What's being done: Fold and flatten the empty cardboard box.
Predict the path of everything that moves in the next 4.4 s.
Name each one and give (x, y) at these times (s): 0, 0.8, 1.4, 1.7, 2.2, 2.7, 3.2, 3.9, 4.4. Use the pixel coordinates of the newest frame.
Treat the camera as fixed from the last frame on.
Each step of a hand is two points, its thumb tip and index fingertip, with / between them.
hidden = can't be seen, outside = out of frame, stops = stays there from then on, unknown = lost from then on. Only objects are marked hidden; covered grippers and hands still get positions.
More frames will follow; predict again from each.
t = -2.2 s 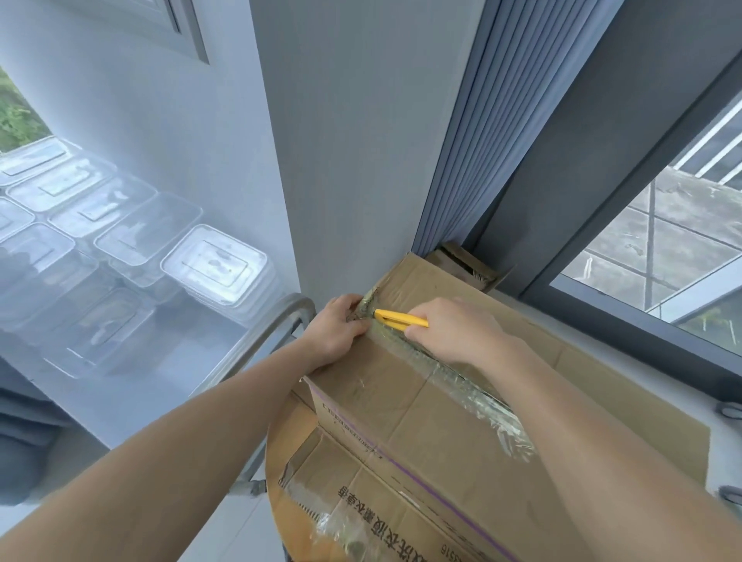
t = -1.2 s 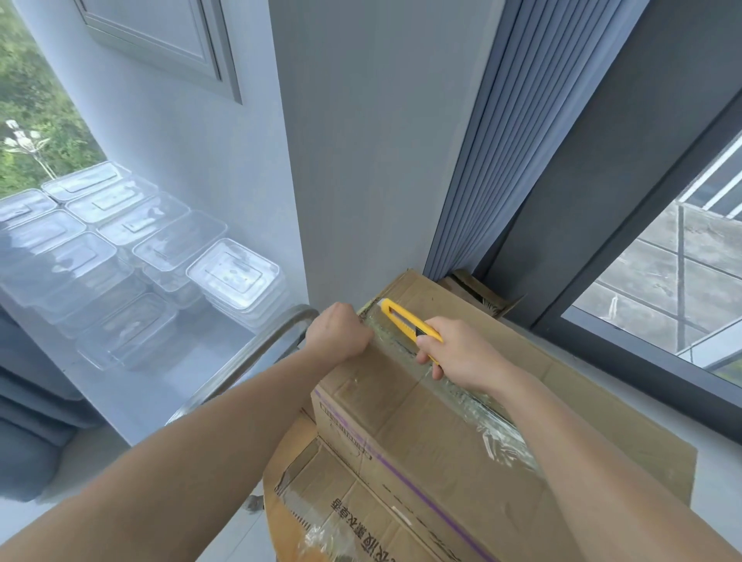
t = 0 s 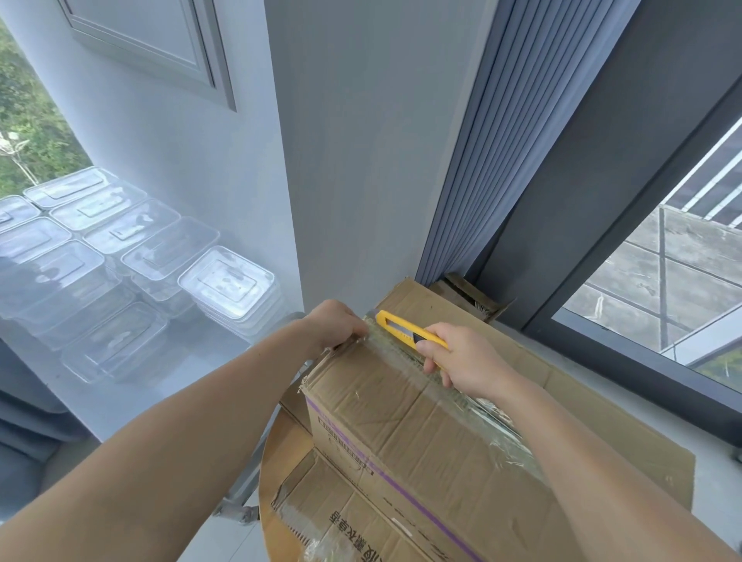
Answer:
brown cardboard box: (464, 435) (464, 432) (463, 435) (464, 435) (465, 438) (466, 443) (468, 443) (473, 450) (476, 450)
yellow utility knife: (412, 334) (406, 332) (400, 336) (403, 339) (440, 363) (453, 369) (454, 371) (485, 389) (489, 401)
left hand: (363, 336)/(360, 334) (364, 329)/(355, 332) (357, 333)/(351, 340) (360, 329)/(357, 340) (356, 329)/(355, 338) (377, 340)/(374, 304) (416, 362)/(419, 359) (425, 356)/(404, 366) (421, 362)/(400, 367)
right hand: (421, 340)/(416, 344) (413, 339)/(422, 344) (409, 344)/(420, 352) (413, 345)/(424, 353) (450, 367)/(460, 377) (467, 369)/(474, 380) (470, 373)/(481, 387) (498, 394)/(509, 405) (491, 406)/(511, 419)

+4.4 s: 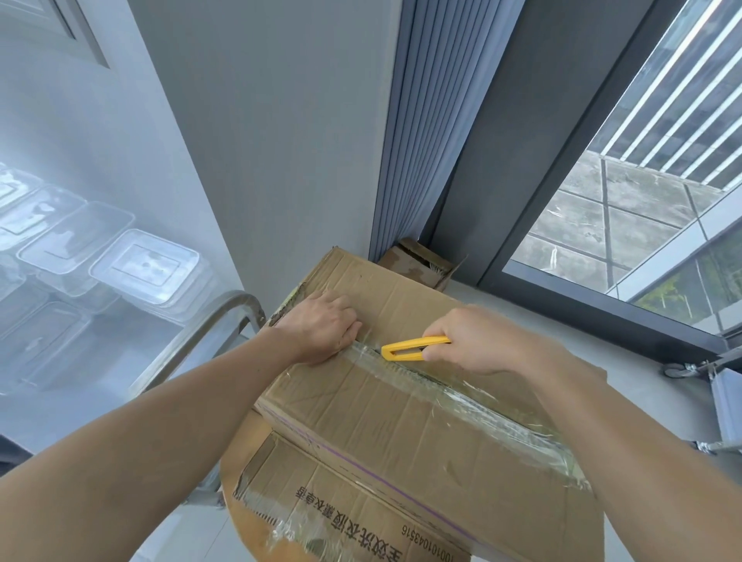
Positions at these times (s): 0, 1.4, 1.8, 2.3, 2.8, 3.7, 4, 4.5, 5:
brown cardboard box: (415, 396) (421, 405) (429, 405) (418, 400) (406, 405) (432, 420) stops
yellow utility knife: (417, 348) (482, 379) (513, 388) (521, 396) (573, 429) (636, 457) (654, 465) (670, 479) (699, 516)
left hand: (356, 321)/(339, 329) (408, 350)/(387, 359) (433, 360)/(407, 367) (461, 378)/(444, 383) (465, 377)/(445, 384) (536, 427)/(512, 423) (541, 430)/(513, 427) (569, 457)/(548, 447) (564, 453)/(552, 443)
right hand: (420, 351)/(439, 361) (481, 379)/(502, 380) (512, 389)/(533, 391) (522, 396)/(540, 402) (574, 427)/(593, 432) (645, 459)/(663, 465) (666, 465)/(679, 469) (679, 476)/(697, 485) (726, 528)/outside

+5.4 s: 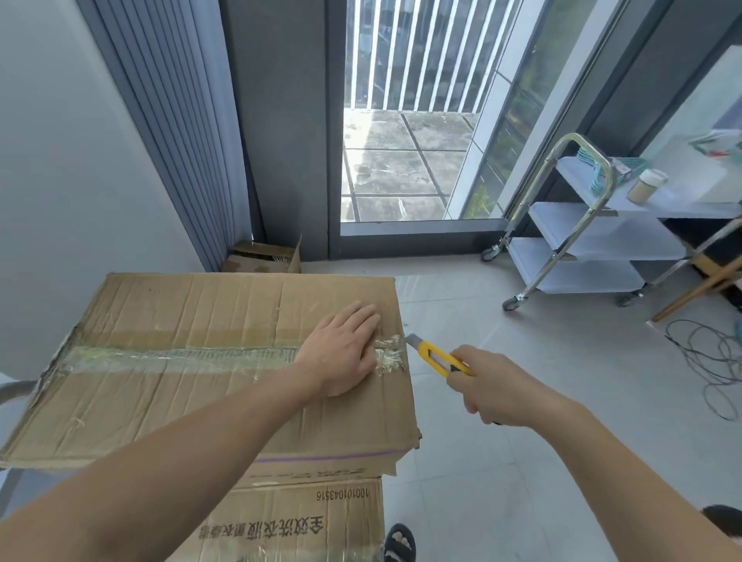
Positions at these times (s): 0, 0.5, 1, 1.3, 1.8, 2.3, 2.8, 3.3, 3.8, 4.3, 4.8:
yellow utility knife: (442, 360) (421, 353) (420, 357) (424, 365) (427, 376) (428, 375) (422, 362) (420, 372) (431, 370) (424, 373) (430, 384)
left hand: (374, 343)/(378, 310) (377, 337)/(400, 313) (384, 337)/(404, 317) (387, 337)/(406, 317) (386, 338)/(405, 317) (380, 351)/(369, 348) (382, 347)/(364, 355) (378, 348)/(368, 361) (378, 344)/(367, 354) stops
right hand: (458, 375)/(456, 381) (435, 368)/(435, 379) (433, 371)/(433, 384) (442, 384)/(439, 392) (443, 393)/(441, 400) (442, 391)/(442, 404) (433, 377)/(435, 392) (434, 386)/(434, 401) (444, 385)/(445, 398) (440, 390)/(442, 401) (443, 401)/(444, 413)

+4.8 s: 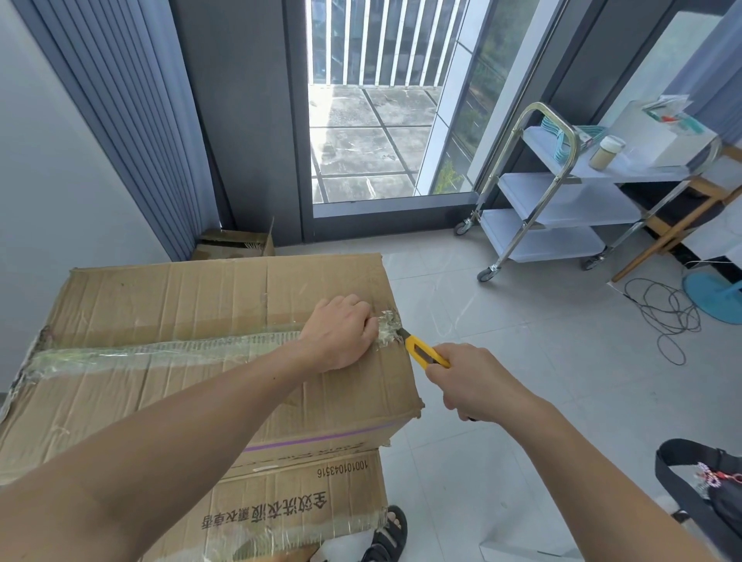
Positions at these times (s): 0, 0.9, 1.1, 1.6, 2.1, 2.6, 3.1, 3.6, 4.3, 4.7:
brown cardboard box: (226, 366) (235, 383) stops
yellow utility knife: (427, 353) (362, 356) (330, 365) (316, 419) (172, 468) outside (82, 547) (108, 521) (112, 538) (114, 545)
left hand: (372, 312)/(360, 328) (282, 318)/(286, 332) (290, 336)/(306, 362) (287, 383)/(305, 400) (119, 464)/(154, 467) outside outside outside outside outside/(55, 545)
right hand: (440, 368)/(442, 380) (360, 343)/(364, 368) (332, 357)/(329, 378) (318, 427)/(304, 434) (184, 471)/(178, 483) outside outside (94, 539)/(119, 539) outside/(134, 527) (114, 549)/(135, 544)

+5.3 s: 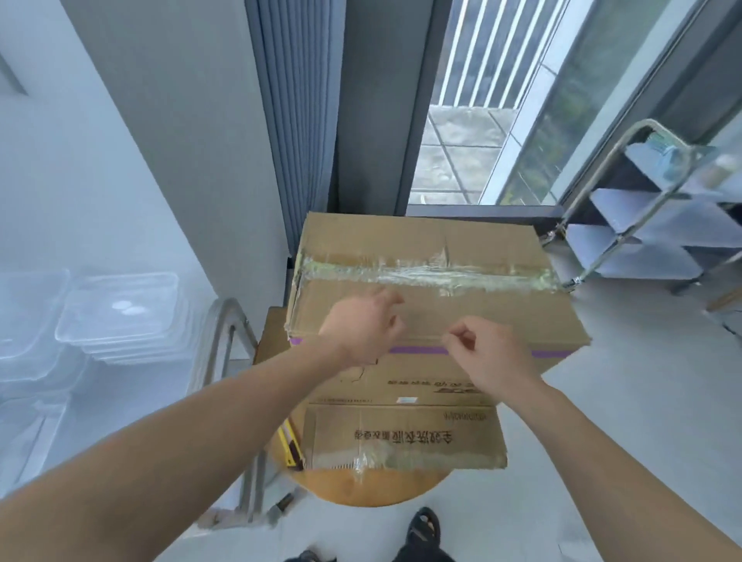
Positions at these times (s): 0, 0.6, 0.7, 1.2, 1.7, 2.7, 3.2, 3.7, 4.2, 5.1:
brown cardboard box: (417, 319) (406, 321) (406, 319) (414, 316) (419, 326) (410, 347) (414, 337) (408, 322) (403, 349) (421, 332)
left hand: (400, 313)/(401, 295) (423, 303)/(406, 263) (426, 296)/(407, 260) (448, 277)/(419, 296) (413, 404)/(409, 330) (422, 365)/(417, 342) (396, 232)/(400, 212) (390, 218)/(393, 179) (388, 226)/(381, 227) (384, 283)/(364, 243)
right hand: (446, 333)/(444, 333) (485, 308)/(484, 265) (486, 301)/(485, 264) (520, 314)/(547, 305) (484, 390)/(492, 355) (467, 270)/(460, 248) (489, 200)/(495, 188) (446, 206)/(456, 185) (441, 229)/(447, 228) (393, 281)/(399, 252)

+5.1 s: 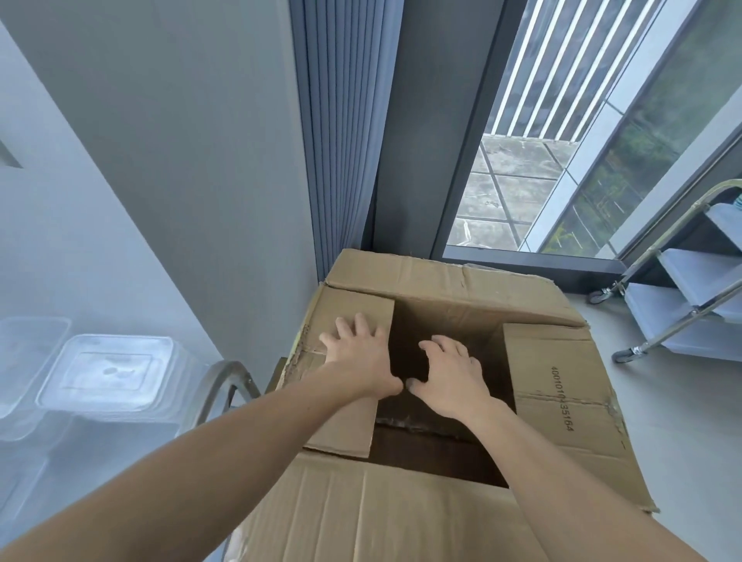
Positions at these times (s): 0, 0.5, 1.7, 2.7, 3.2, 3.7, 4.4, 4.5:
brown cardboard box: (441, 411) (428, 403) (439, 420) (435, 421) (446, 402) (453, 430) (449, 440) (452, 443)
left hand: (395, 382)/(378, 326) (268, 304)/(268, 261) (288, 390)/(280, 380) (523, 394)/(509, 351) (565, 414)/(551, 370) (459, 399)/(437, 355) (274, 414)/(255, 406) (276, 402)/(273, 409)
right hand: (407, 376)/(419, 338) (305, 367)/(318, 327) (406, 412)/(406, 380) (606, 414)/(591, 373) (707, 442)/(726, 418) (613, 445)/(638, 453) (618, 431)/(604, 419) (624, 436)/(607, 423)

